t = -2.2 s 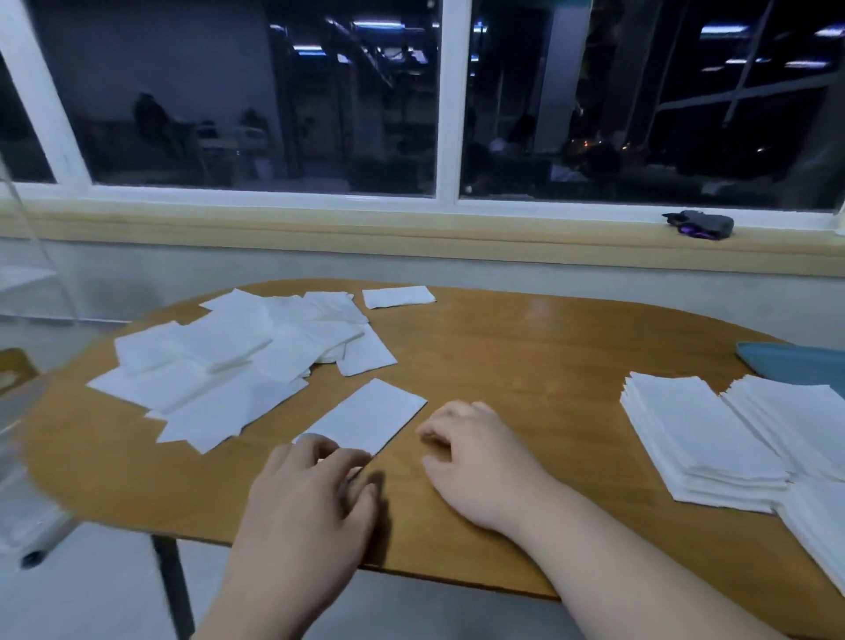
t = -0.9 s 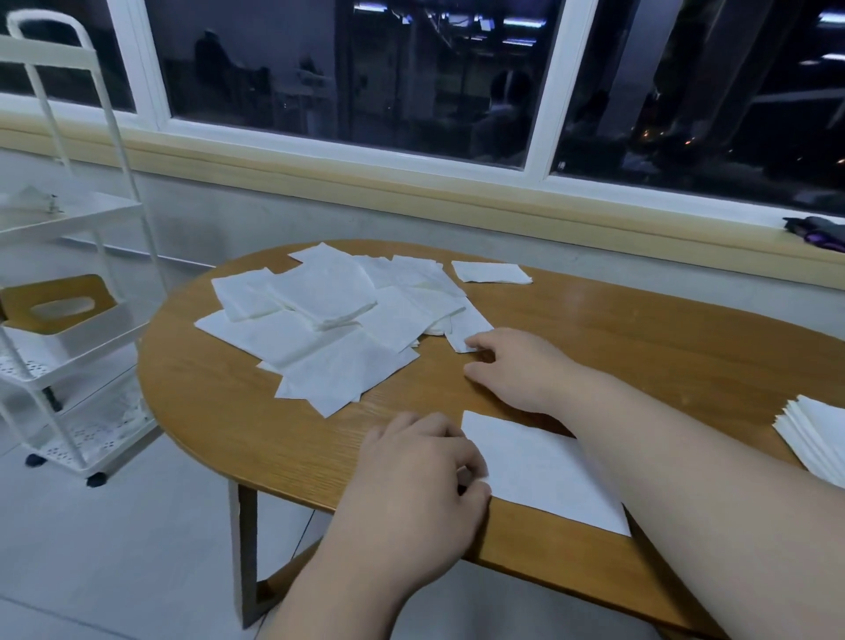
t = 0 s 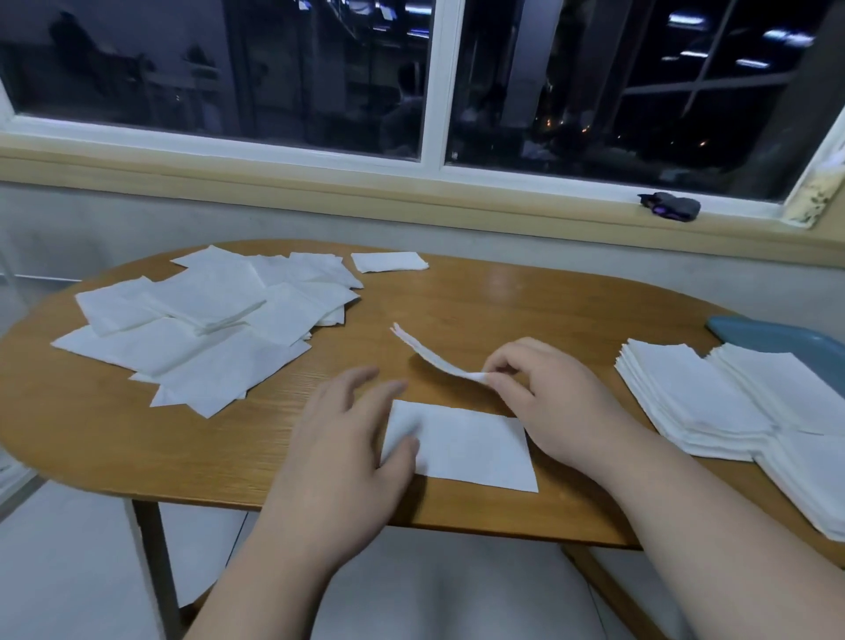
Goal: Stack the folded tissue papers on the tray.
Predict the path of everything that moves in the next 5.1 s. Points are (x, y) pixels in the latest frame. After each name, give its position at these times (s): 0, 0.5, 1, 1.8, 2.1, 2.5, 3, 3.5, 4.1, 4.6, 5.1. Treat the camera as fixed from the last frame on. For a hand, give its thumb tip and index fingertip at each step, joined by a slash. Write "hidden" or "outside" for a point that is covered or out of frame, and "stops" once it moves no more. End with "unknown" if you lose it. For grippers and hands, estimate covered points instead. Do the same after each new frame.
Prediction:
white folded tissue: (442, 360) (452, 418) (457, 441) (391, 414) stops
white folded tissue: (389, 261) (389, 261) (389, 261) (389, 261) (389, 261) (386, 260) (430, 297) (518, 370) (518, 367) (444, 346) (442, 425)
left hand: (414, 434)/(411, 373) (420, 396)/(394, 318) (426, 419)/(425, 429) (378, 420)/(380, 412) (342, 407)/(349, 398) (343, 395)/(352, 386) (354, 404)/(361, 391) (404, 448)/(416, 433) (423, 452)/(429, 430) (425, 372)/(361, 301) (404, 423)/(429, 364)
right hand: (490, 366)/(481, 378) (493, 411)/(492, 337) (513, 437)/(496, 448) (454, 366)/(444, 362) (397, 316)/(388, 297) (376, 280)/(387, 263) (424, 311)/(430, 311) (502, 390)/(524, 386) (510, 378)/(505, 392) (515, 309)/(497, 321) (484, 371)/(487, 303)

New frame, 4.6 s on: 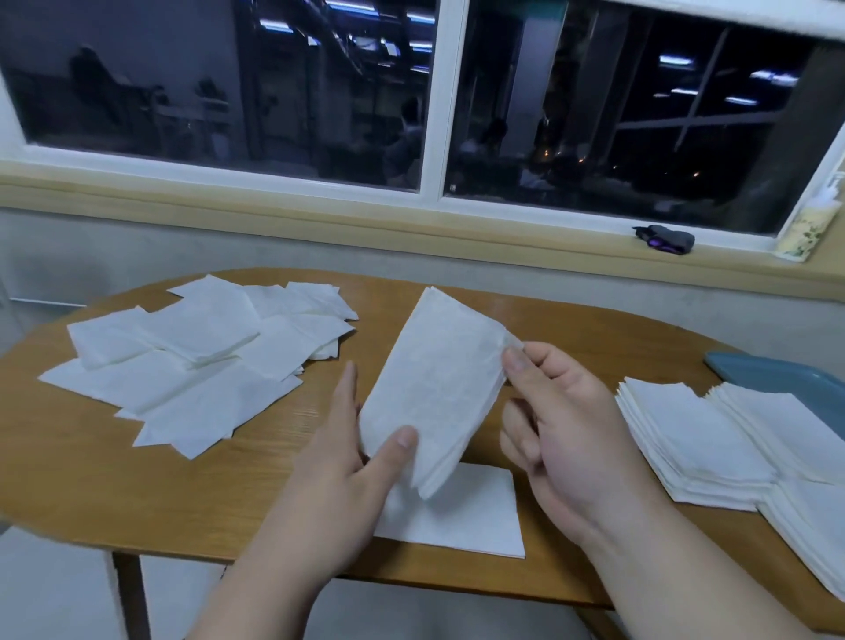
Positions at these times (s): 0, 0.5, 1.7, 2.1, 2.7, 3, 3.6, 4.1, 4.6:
white folded tissue: (434, 389) (431, 473) (440, 477) (440, 488) (438, 498) (422, 497) (325, 496) stops
left hand: (414, 418)/(351, 343) (392, 472)/(418, 410) (387, 462)/(406, 427) (378, 478)/(401, 436) (388, 495)/(413, 461) (369, 501)/(394, 467) (241, 505)/(270, 470) (246, 499)/(269, 483) (250, 499)/(274, 480)
right hand: (506, 355)/(488, 368) (475, 417)/(479, 346) (484, 473)/(471, 450) (497, 485)/(469, 463) (498, 502)/(472, 481) (478, 495)/(448, 487) (306, 385)/(291, 388) (271, 373)/(279, 374) (305, 351)/(308, 365)

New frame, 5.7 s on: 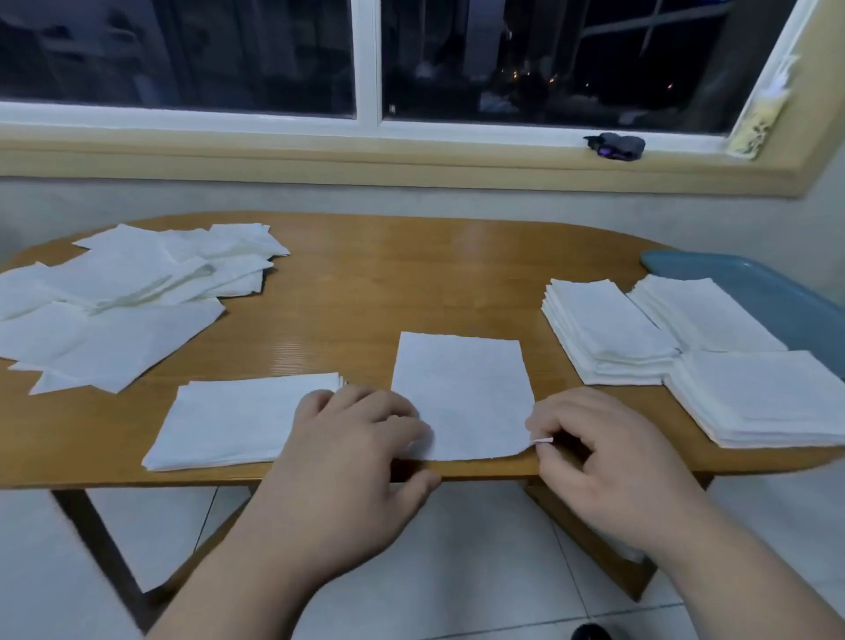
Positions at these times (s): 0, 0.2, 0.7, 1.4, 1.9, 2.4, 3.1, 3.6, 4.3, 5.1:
white tissue: (462, 395) (466, 410) (475, 406) (468, 408) (478, 431) (483, 450) (280, 408) (261, 409) (268, 416) (256, 404)
left hand: (439, 479)/(429, 453) (439, 492)/(438, 467) (438, 460)/(440, 471) (415, 382)/(422, 381) (472, 508)/(459, 473) (456, 459)/(461, 439) (204, 401)/(218, 387) (183, 388)/(187, 391) (194, 416)/(200, 401) (160, 419)/(167, 397)
right hand: (542, 448)/(539, 454) (548, 467)/(532, 447) (564, 452)/(555, 458) (525, 427)/(505, 397) (519, 500)/(508, 460) (542, 448)/(537, 450) (332, 376)/(299, 380) (304, 376)/(284, 371) (318, 396)/(299, 378) (198, 332)/(181, 340)

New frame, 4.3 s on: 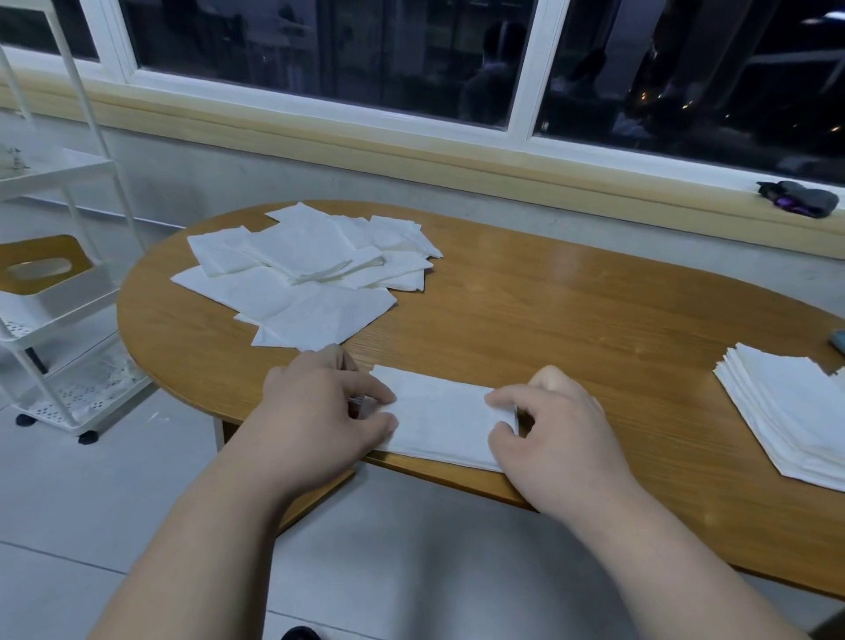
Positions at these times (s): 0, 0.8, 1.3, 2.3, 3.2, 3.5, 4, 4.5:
white tissue: (442, 417) (432, 402) (432, 402) (432, 402) (432, 402) (432, 402) (432, 402) hidden
white tissue: (330, 314) (324, 316) (444, 333) (667, 435) (700, 474) (665, 478) (730, 529) (567, 427)
left hand: (398, 405)/(401, 391) (372, 400)/(372, 380) (377, 408)/(379, 383) (572, 473)/(584, 464) (624, 448)/(643, 401) (645, 477)/(626, 424) (683, 531)/(683, 538) (504, 387)/(501, 298)
right hand: (500, 413)/(480, 390) (383, 321)/(363, 324) (503, 354)/(488, 340) (695, 525)/(662, 473) (762, 512)/(835, 439) (709, 545)/(680, 510) (764, 551)/(758, 562) (619, 394)/(634, 326)

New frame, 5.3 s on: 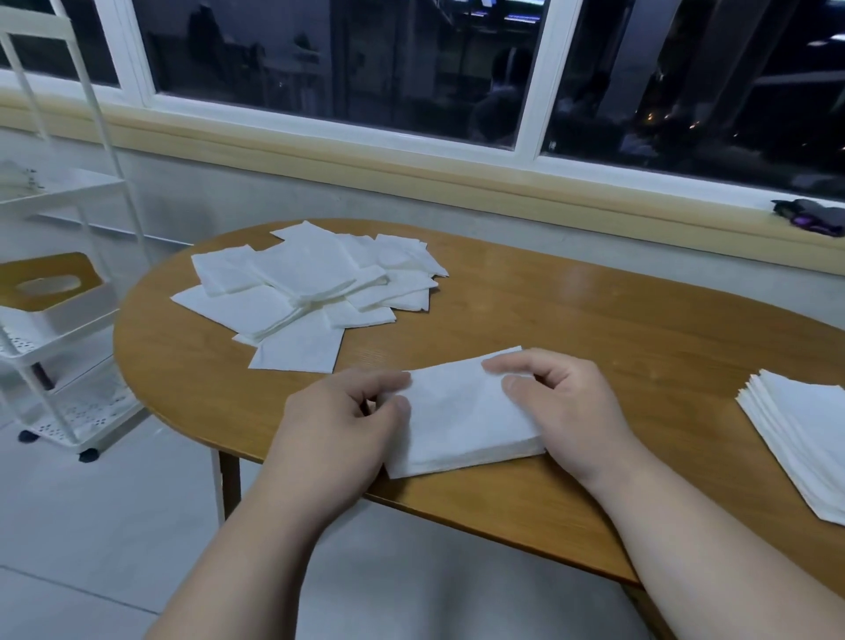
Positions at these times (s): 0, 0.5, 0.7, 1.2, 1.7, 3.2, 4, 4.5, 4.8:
white tissue: (461, 409) (455, 424) (454, 425) (451, 425) (474, 439) (630, 556) outside outside (822, 518)
left hand: (398, 393)/(415, 377) (405, 403)/(414, 379) (402, 410)/(414, 378) (419, 414)/(433, 401) (452, 445)/(458, 436) outside/(770, 534) outside outside outside
right hand: (506, 379)/(483, 368) (509, 387)/(487, 386) (507, 399)/(481, 388) (501, 405)/(469, 378) (510, 446)/(510, 420) outside/(813, 585) outside outside outside

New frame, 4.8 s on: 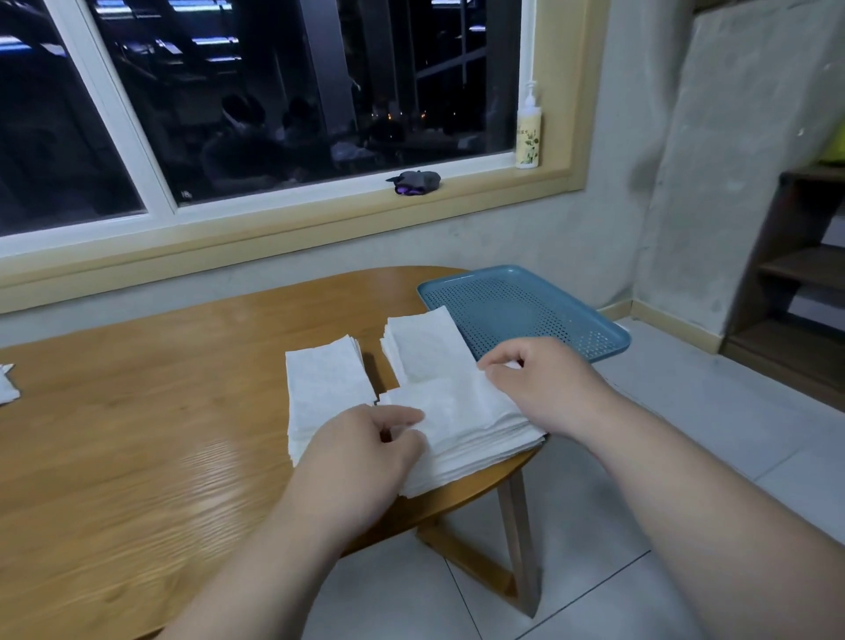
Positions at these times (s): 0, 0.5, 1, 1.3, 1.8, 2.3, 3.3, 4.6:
white tissue: (453, 412) (450, 406) (511, 386) (511, 386) hidden hidden hidden hidden
left hand: (416, 419)/(428, 407) (387, 434)/(393, 419) (55, 546)/(78, 525) outside outside outside outside outside
right hand: (487, 364)/(477, 369) (465, 370)/(451, 357) (135, 493)/(140, 472) outside outside outside outside outside

